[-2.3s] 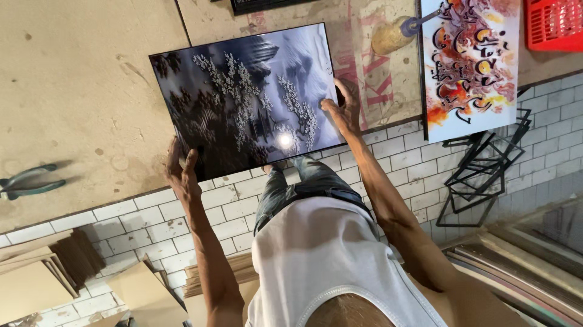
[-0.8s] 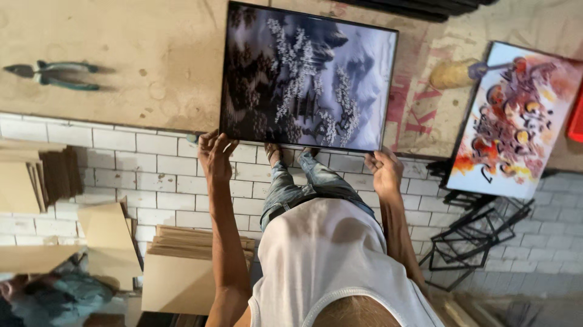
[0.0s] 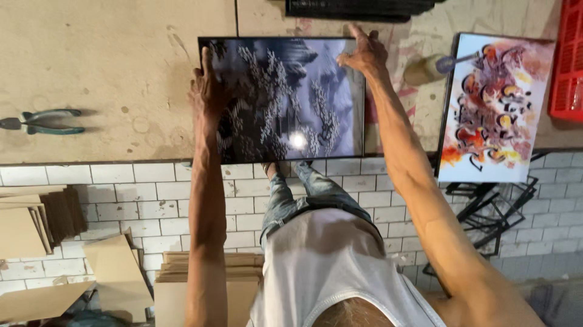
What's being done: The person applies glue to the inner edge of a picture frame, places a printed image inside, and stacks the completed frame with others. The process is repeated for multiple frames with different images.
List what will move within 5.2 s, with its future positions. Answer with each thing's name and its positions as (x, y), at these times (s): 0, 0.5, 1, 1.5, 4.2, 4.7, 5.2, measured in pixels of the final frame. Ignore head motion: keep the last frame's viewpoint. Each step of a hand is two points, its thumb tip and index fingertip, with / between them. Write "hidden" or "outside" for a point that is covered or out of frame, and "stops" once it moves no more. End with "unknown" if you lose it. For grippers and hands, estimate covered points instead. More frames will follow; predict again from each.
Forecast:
framed misty landscape picture: (284, 98) (287, 97) (285, 97) (288, 95) outside outside outside
left hand: (240, 86)/(202, 42) (305, 161)/(303, 114) (298, 155)/(285, 116) (221, 123)/(211, 115) outside outside outside
right hand: (333, 59)/(350, 14) (283, 67)/(282, 27) (285, 74)/(301, 24) (350, 123)/(356, 118) outside outside outside

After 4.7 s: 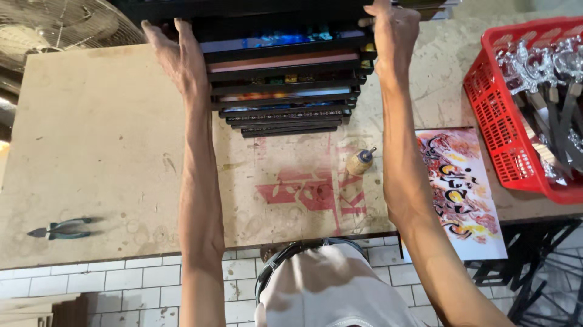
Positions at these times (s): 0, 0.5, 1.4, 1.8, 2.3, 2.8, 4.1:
framed misty landscape picture: (260, 4) outside outside outside hidden hidden hidden
left hand: (177, 15)/(139, 18) (136, 32)/(124, 19) (151, 7)/outside (186, 3)/outside unknown
right hand: outside/(369, 14) (417, 8)/outside outside outside (429, 132)/(430, 126) (438, 279)/(442, 275) outside

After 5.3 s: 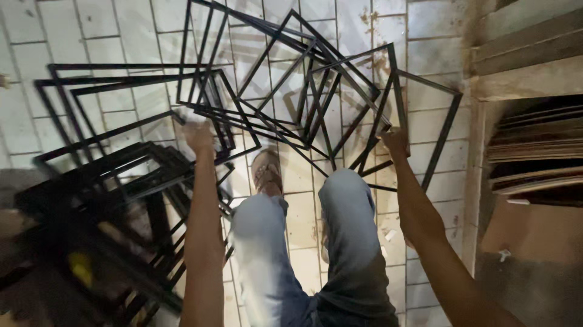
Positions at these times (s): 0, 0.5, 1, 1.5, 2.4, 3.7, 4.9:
bunch of empty black frames: (323, 95) (295, 83) (298, 83) (297, 66) (348, 96) (380, 90) (397, 94)
single empty black frame: hidden hidden hidden hidden (229, 109) (229, 109) (288, 100)
left hand: (205, 101)/(193, 105) (196, 97)/(196, 94) (209, 96)/(219, 92) (258, 116)/(237, 90) (306, 135)/(293, 84) (214, 116)/(189, 103) (300, 91)/(288, 74)
right hand: (373, 126)/(384, 119) (327, 119)/(321, 115) (302, 62)/(277, 72) (293, 69)/(283, 77) (371, 123)/(349, 121) (375, 98)/(356, 89) (389, 103)/(367, 91)

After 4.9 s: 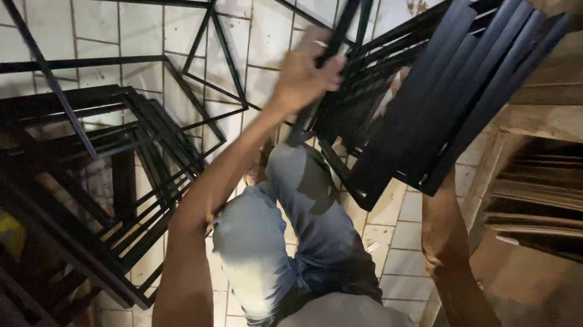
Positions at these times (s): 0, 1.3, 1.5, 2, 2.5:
single empty black frame: (323, 68) outside hidden hidden outside
left hand: (337, 62)/(328, 39) outside outside unknown

